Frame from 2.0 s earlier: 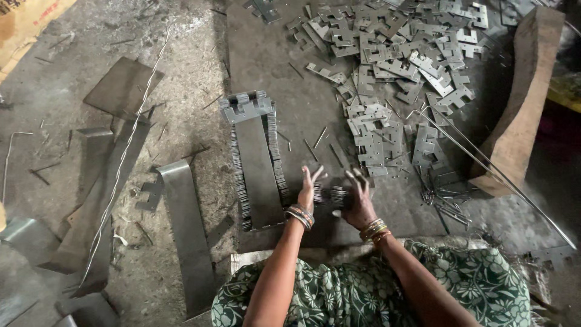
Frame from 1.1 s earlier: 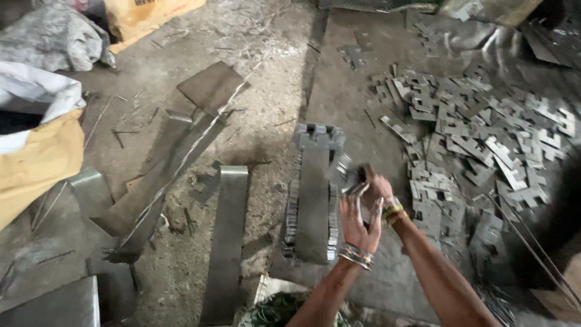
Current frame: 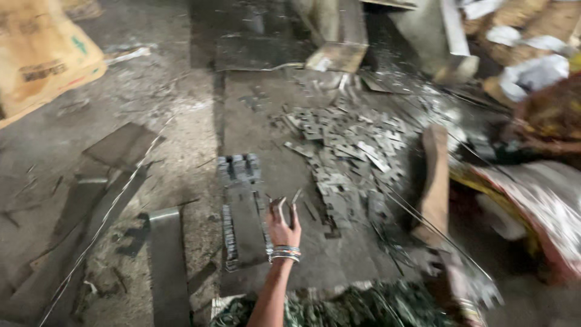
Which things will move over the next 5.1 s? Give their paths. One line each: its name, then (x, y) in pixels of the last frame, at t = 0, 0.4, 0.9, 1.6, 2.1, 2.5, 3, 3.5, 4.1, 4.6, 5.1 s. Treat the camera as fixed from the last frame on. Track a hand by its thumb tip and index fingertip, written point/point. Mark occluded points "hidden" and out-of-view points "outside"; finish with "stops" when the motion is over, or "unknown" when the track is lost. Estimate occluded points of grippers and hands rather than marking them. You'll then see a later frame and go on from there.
left hand: (293, 207)/(283, 199) (301, 234)/(292, 226) (313, 242)/(305, 233) (348, 263)/(340, 254) (365, 307)/(358, 287) (339, 277)/(329, 257) (250, 239)/(226, 225) (232, 203)/(193, 168) (227, 198)/(206, 169) (219, 200)/(192, 178) (219, 223)/(219, 220)
right hand: (415, 270)/(429, 248) outside outside (382, 291)/(380, 276) (355, 245)/(340, 229) (451, 307)/(451, 288) (364, 172)/(353, 156) (256, 194)/(257, 160) (245, 199)/(250, 165) (240, 194)/(249, 157) (248, 191)/(252, 152)

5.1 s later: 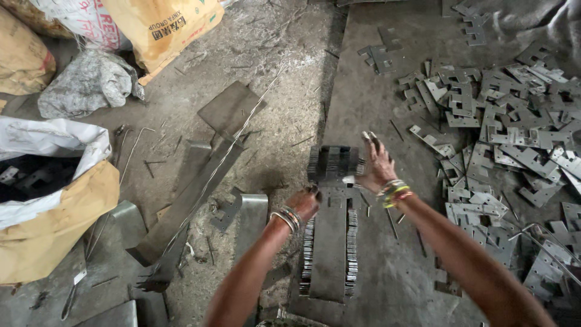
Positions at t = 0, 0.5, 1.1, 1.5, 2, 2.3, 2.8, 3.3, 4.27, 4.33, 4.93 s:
loose bunch of notched metal plates: hidden hidden (393, 298) (381, 282) (392, 293) (399, 286) (399, 287) (402, 293) (396, 291) (396, 293) (391, 299)
notched metal plate: hidden hidden hidden hidden hidden (457, 298) (468, 283) hidden hidden hidden hidden
notched metal plate: hidden hidden hidden hidden hidden hidden (445, 246) (445, 246) (405, 285) hidden hidden
notched metal plate: hidden hidden hidden hidden hidden hidden hidden hidden (454, 290) (455, 291) (449, 277)
left hand: (313, 204)/(315, 200) (308, 174)/(302, 172) (406, 303)/(404, 295) (392, 282)/(389, 277) (372, 259)/(397, 277) (375, 265)/(398, 274) (386, 267)/(408, 275) (384, 270)/(406, 272) (366, 267)/(390, 273) (367, 266)/(393, 275) (384, 280)/(400, 284)
right hand: (351, 183)/(367, 134) (480, 256)/(497, 230) (452, 241)/(455, 232) (452, 278)/(454, 261) (434, 295)/(435, 274) (463, 279)/(481, 267) (473, 281)/(481, 270) (480, 275)/(483, 267) (449, 283)/(450, 265) (449, 285)/(459, 268) (454, 291)/(445, 272)

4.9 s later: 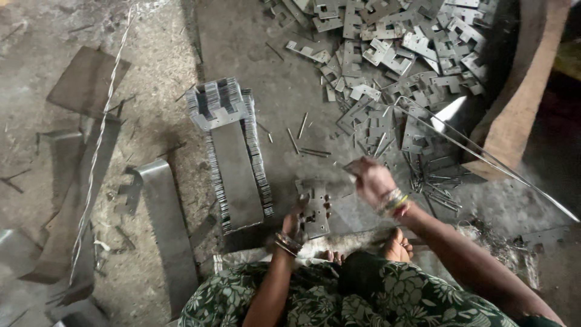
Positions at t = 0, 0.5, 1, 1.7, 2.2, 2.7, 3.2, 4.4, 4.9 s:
two-pronged bent wire hook: (488, 157) (497, 165) (503, 179) (473, 183) (495, 110) (431, 171) (456, 95) (423, 191) (426, 96)
loose bunch of notched metal plates: (314, 209) (307, 205) (312, 209) (314, 209) (306, 218) (318, 218) (311, 221) (322, 217) (311, 221)
left hand: (303, 196)/(319, 194) (300, 199)/(307, 198) (310, 203)/(312, 201) (309, 204)/(312, 198) (301, 212)/(303, 212) (311, 211)/(316, 210) (305, 214)/(322, 216) (323, 208)/(326, 203) (310, 213)/(321, 211)
right hand: (356, 180)/(346, 168) (475, 167)/(497, 138) (510, 192)/(521, 184) (486, 202)/(484, 188) (474, 119)/(485, 104) (408, 189)/(418, 176) (435, 99)/(449, 95) (404, 221)/(417, 199) (409, 102)/(414, 107)

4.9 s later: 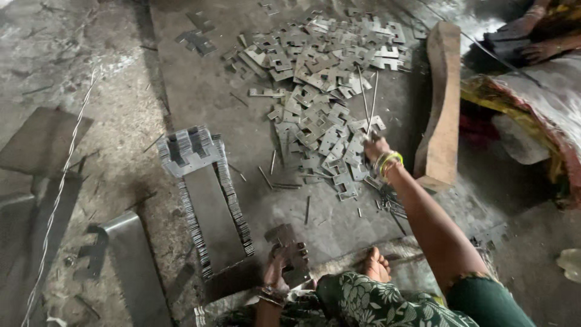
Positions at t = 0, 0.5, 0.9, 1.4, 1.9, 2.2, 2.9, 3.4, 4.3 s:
two-pronged bent wire hook: (369, 127) (388, 193) (395, 170) stops
loose bunch of notched metal plates: (290, 254) (301, 246) (285, 253) (291, 261) (306, 254) (304, 256) (301, 255) (300, 244) (296, 251)
left hand: (287, 246)/(297, 243) (299, 236)/(305, 233) (283, 242)/(287, 237) (288, 246)/(296, 237) (297, 237)/(303, 238) (302, 243)/(307, 238) (302, 246)/(310, 247) (297, 236)/(299, 234) (291, 239)/(308, 243)
right hand: (358, 134)/(363, 138) (392, 230)/(395, 210) (425, 207)/(429, 189) (372, 186)/(359, 173) (386, 238)/(377, 229) (385, 196)/(381, 185) (366, 181)/(361, 156) (344, 199)/(347, 178) (364, 175)/(348, 167)

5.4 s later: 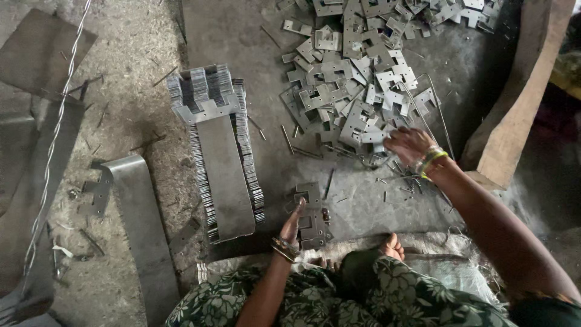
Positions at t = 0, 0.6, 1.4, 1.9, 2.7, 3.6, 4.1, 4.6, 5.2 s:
loose bunch of notched metal plates: (310, 215) (312, 213) (317, 210) (302, 227) (298, 214) (296, 218) (299, 226) (305, 215) (305, 210)
left hand: (301, 201)/(305, 195) (307, 202)/(316, 202) (302, 196)/(316, 194) (296, 221)/(307, 218) (296, 213)/(303, 207) (294, 217)/(300, 209) (296, 221)/(304, 219) (301, 211)/(309, 205) (276, 187)/(310, 188)
right hand: (395, 146)/(376, 139) (386, 150)/(372, 125) (354, 174)/(344, 164) (270, 156)/(270, 123) (348, 238)/(343, 233) (383, 176)/(366, 161) (358, 136)/(338, 107) (341, 166)/(330, 148) (346, 179)/(337, 166)

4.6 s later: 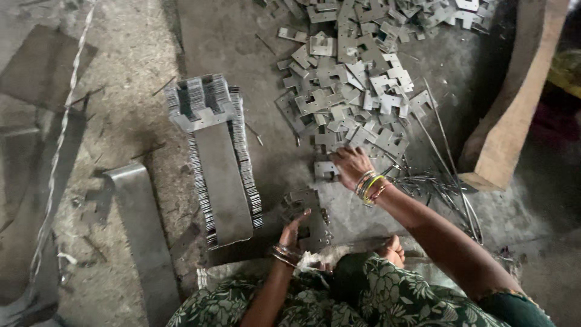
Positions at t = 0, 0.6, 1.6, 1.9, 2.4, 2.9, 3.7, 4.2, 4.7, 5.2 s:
notched metal plate: hidden hidden hidden hidden hidden hidden (386, 123) (386, 123) (386, 125) (385, 162)
left hand: (302, 215)/(310, 209) (276, 192)/(310, 192) (303, 194)/(323, 198) (306, 201)/(317, 205) (300, 208)/(315, 207) (296, 206)/(313, 207) (291, 196)/(313, 196) (301, 205)/(318, 203) (302, 211)/(310, 206) (298, 212)/(317, 209)
right hand: (340, 170)/(328, 152) (345, 182)/(336, 169) (378, 155)/(380, 132) (382, 148)/(382, 133) (385, 134)/(380, 104) (381, 143)/(386, 115) (382, 172)/(369, 159) (413, 147)/(401, 138) (381, 121)/(397, 104) (378, 162)/(382, 148)

